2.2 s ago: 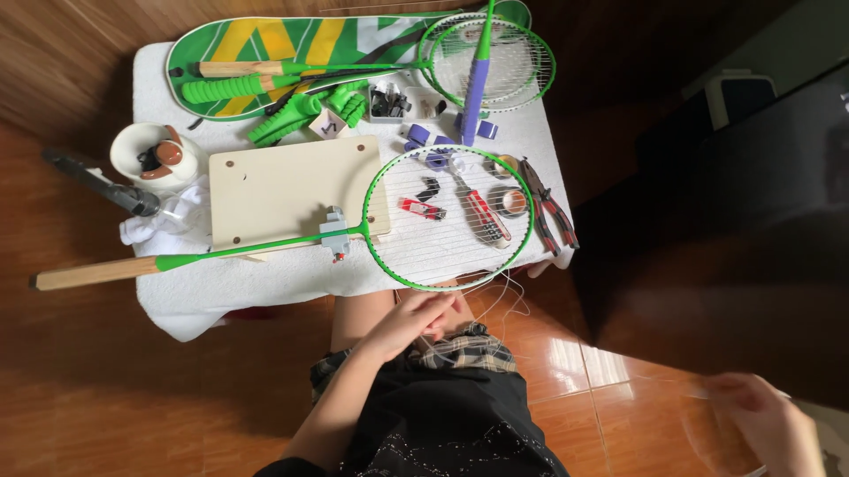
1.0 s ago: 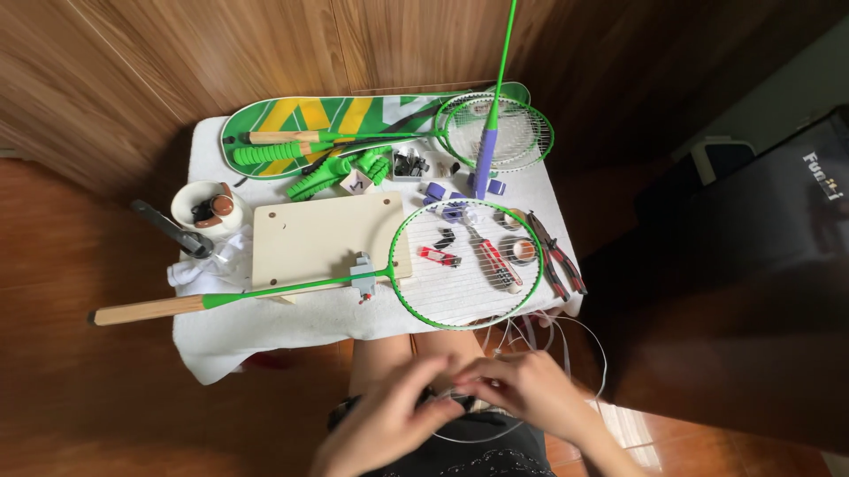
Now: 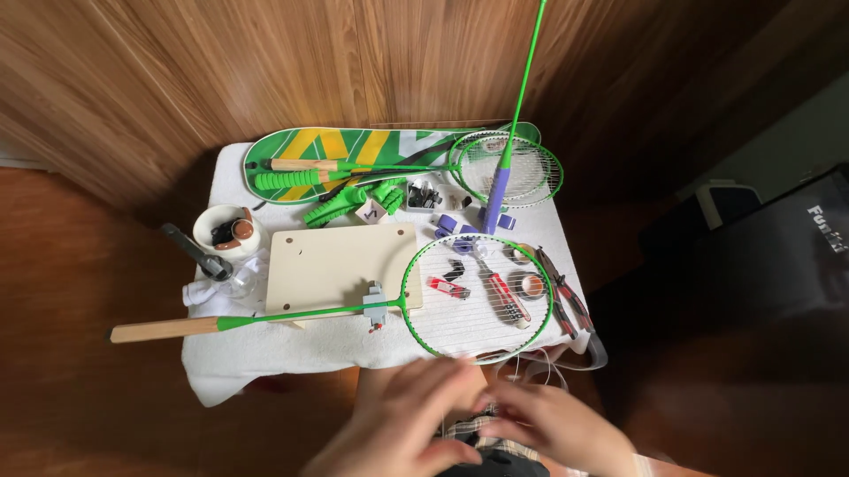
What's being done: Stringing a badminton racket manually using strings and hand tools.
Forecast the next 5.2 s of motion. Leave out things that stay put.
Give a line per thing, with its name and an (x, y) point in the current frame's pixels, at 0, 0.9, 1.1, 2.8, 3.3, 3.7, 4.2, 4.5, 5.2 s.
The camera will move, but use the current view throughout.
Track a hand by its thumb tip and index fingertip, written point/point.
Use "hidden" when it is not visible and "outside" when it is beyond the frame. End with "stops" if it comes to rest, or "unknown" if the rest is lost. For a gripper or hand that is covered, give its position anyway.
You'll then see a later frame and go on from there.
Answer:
white racket string: (550, 364) (478, 292) (449, 270) (587, 208) (572, 265) (556, 321) (531, 413) (534, 385) (527, 351)
left hand: (456, 437)/(458, 377) (370, 361)/(354, 301) (398, 287)/(403, 278) unknown
right hand: (498, 424)/(489, 403) (489, 308)/(484, 300) (476, 261)/(469, 260) (698, 185)/(689, 193) unknown

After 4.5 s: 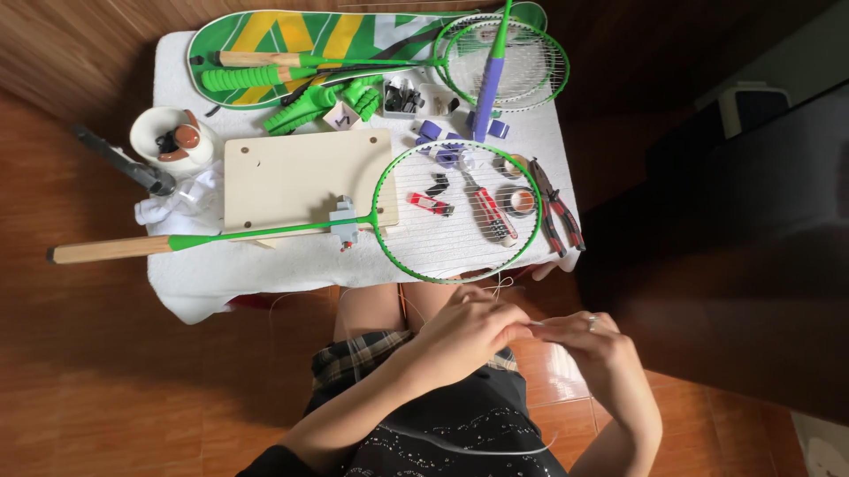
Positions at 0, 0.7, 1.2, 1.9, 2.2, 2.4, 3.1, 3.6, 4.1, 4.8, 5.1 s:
white racket string: (531, 327) (525, 291) (521, 298) (511, 283) (512, 281) (513, 279) (505, 284) (502, 288) (506, 284) (507, 286) (523, 280)
left hand: (525, 332)/(524, 310) (526, 318)/(514, 318) (518, 308)/(513, 313) (506, 295)/(495, 308) (500, 274)/(495, 279) (510, 288)/(498, 258) (480, 276)/(485, 269) (478, 277)/(470, 266) (453, 262)/(453, 259) (498, 282)/(493, 277) (508, 281)/(506, 260)
right hand: (564, 344)/(541, 329) (544, 326)/(548, 300) (522, 320)/(527, 302) (524, 297)/(523, 288) (535, 284)/(539, 278) (531, 281)/(535, 276) (517, 286)/(522, 281) (510, 282)/(516, 275) (535, 272)/(541, 270) (521, 294)/(524, 289) (566, 269)/(568, 272)

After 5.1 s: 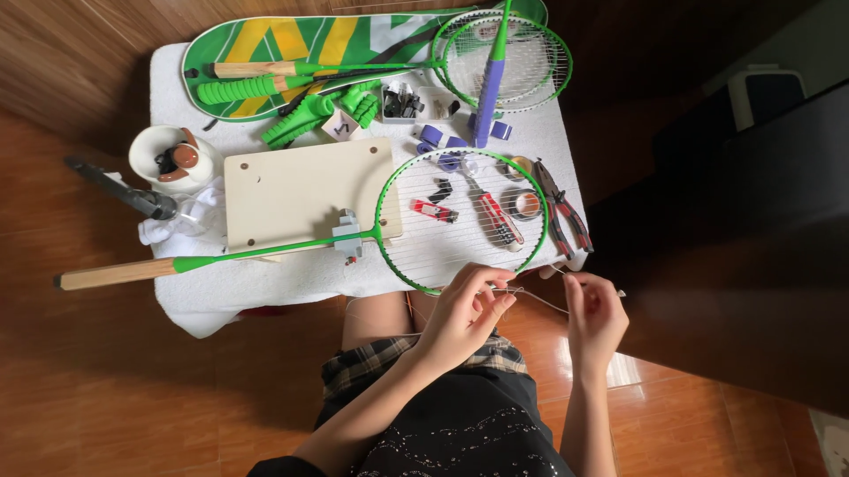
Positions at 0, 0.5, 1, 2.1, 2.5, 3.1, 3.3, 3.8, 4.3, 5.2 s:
left hand: (511, 300)/(509, 277) (502, 293)/(507, 288) (495, 292)/(500, 288) (461, 273)/(471, 284) (495, 244)/(526, 247) (475, 240)/(523, 248) (473, 239)/(524, 249) (478, 241)/(522, 248) stops
right hand: (573, 278)/(576, 281) (559, 266)/(567, 266) (559, 266)/(568, 265) (548, 261)/(558, 259) (543, 265)/(552, 263) (543, 262)/(540, 263) (546, 258)/(556, 245) (530, 245)/(533, 237) (537, 256)/(533, 244) (531, 248)/(529, 236)

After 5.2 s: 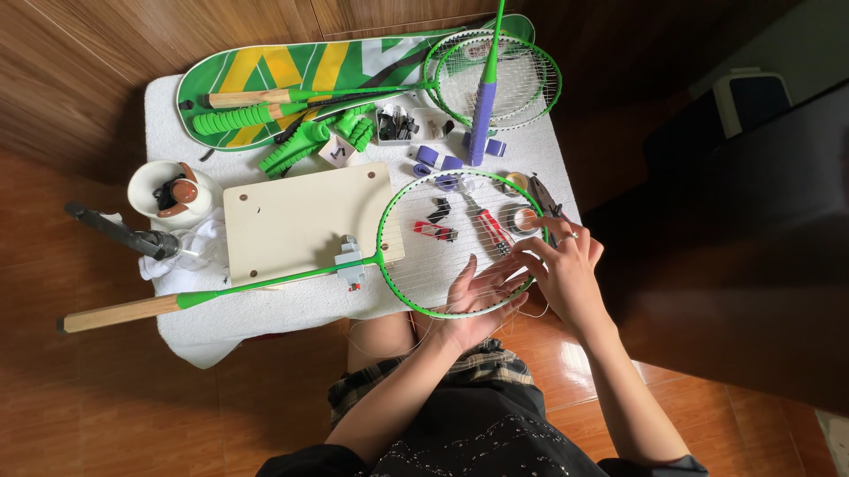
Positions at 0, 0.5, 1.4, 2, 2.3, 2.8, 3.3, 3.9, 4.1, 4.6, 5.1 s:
left hand: (472, 256)/(512, 255) (464, 252)/(510, 251) (461, 252)/(508, 246) (455, 246)/(506, 244) (453, 246)/(503, 243) (456, 247)/(500, 243) (458, 239)/(504, 237) (451, 237)/(496, 231) (452, 237)/(499, 230) (446, 231)/(495, 225) (447, 231)/(496, 223)
right hand: (521, 260)/(518, 248) (526, 259)/(527, 245) (526, 258)/(524, 244) (518, 246)/(521, 232) (516, 251)/(517, 240) (514, 249)/(516, 239) (512, 234)/(512, 225) (511, 237)/(511, 228) (508, 234)/(508, 223) (504, 227)/(512, 208) (508, 230)/(510, 219)

